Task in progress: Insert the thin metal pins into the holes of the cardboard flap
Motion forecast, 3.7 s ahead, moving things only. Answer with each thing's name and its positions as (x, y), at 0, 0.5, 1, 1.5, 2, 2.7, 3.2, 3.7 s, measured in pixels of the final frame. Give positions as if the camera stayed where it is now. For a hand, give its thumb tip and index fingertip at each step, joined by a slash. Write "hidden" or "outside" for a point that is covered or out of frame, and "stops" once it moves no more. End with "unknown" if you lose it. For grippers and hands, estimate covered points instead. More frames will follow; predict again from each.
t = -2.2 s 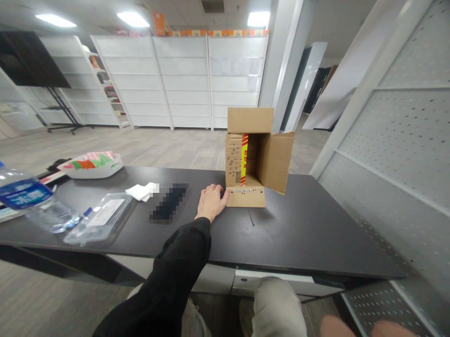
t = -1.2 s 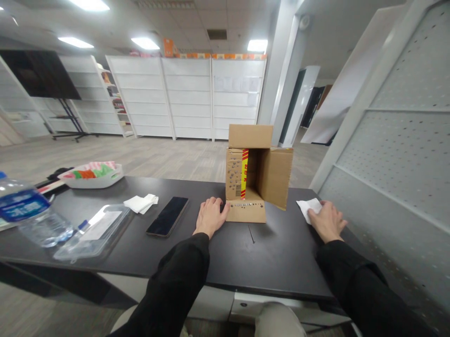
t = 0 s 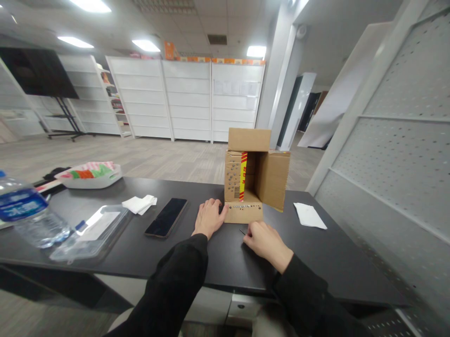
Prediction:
thin metal pin: (244, 234) (245, 235) (247, 221) (258, 208) (256, 207) (250, 206) hidden hidden
right hand: (251, 235)/(250, 237) (251, 235)/(252, 235) (251, 221)/(251, 221) (263, 210)/(261, 208) (260, 210)/(258, 207) (254, 206)/(252, 204) (253, 208)/(250, 206) (253, 210)/(250, 208)

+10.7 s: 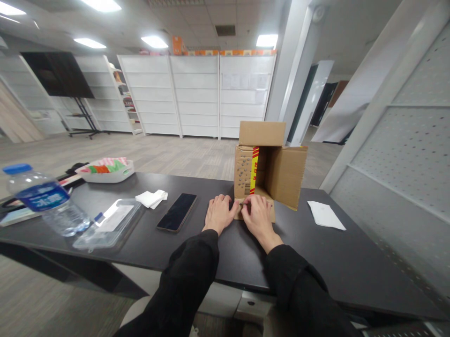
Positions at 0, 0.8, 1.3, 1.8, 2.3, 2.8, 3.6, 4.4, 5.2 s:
thin metal pin: hidden (246, 209) hidden hidden hidden hidden hidden hidden (245, 229)
right hand: (247, 206)/(246, 205) (249, 210)/(249, 211) (249, 228)/(247, 230) (247, 235)/(243, 237) (246, 237)/(242, 238) (247, 237)/(242, 238) (247, 236)/(243, 238) (248, 238)/(243, 239) (253, 217)/(250, 217)

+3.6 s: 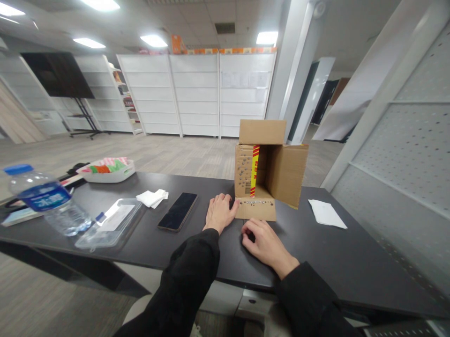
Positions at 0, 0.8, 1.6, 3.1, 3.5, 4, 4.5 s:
thin metal pin: hidden hidden hidden hidden (245, 203) (251, 214) (247, 228)
right hand: (248, 235)/(244, 237) (248, 237)/(244, 237) (253, 216)/(250, 215) (249, 205)/(248, 204) (249, 204)/(248, 204) (255, 218)/(253, 218) (253, 238)/(249, 240)

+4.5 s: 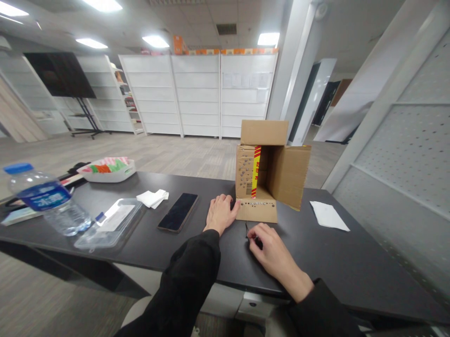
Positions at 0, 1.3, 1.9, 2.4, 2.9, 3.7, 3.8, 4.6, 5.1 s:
right hand: (254, 240)/(250, 241) (251, 238)/(247, 240) (250, 236)/(246, 238) (250, 236)/(246, 238) (253, 224)/(250, 224) (252, 207)/(250, 204) (252, 207)/(250, 204) (253, 207)/(251, 206) (252, 207)/(252, 208)

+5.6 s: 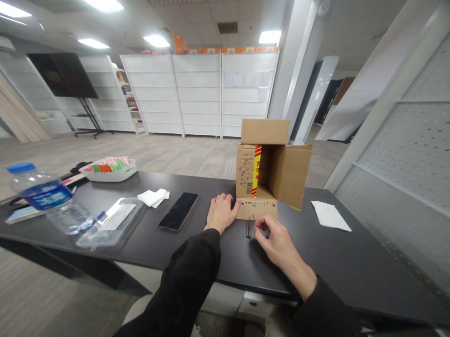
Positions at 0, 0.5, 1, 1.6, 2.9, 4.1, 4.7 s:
thin metal pin: (254, 220) (251, 228) stops
right hand: (258, 228)/(257, 230) (256, 238)/(254, 239) (256, 238)/(253, 239) (256, 236)/(252, 238) (255, 205)/(253, 203) (255, 207)/(252, 206) (254, 208)/(250, 209)

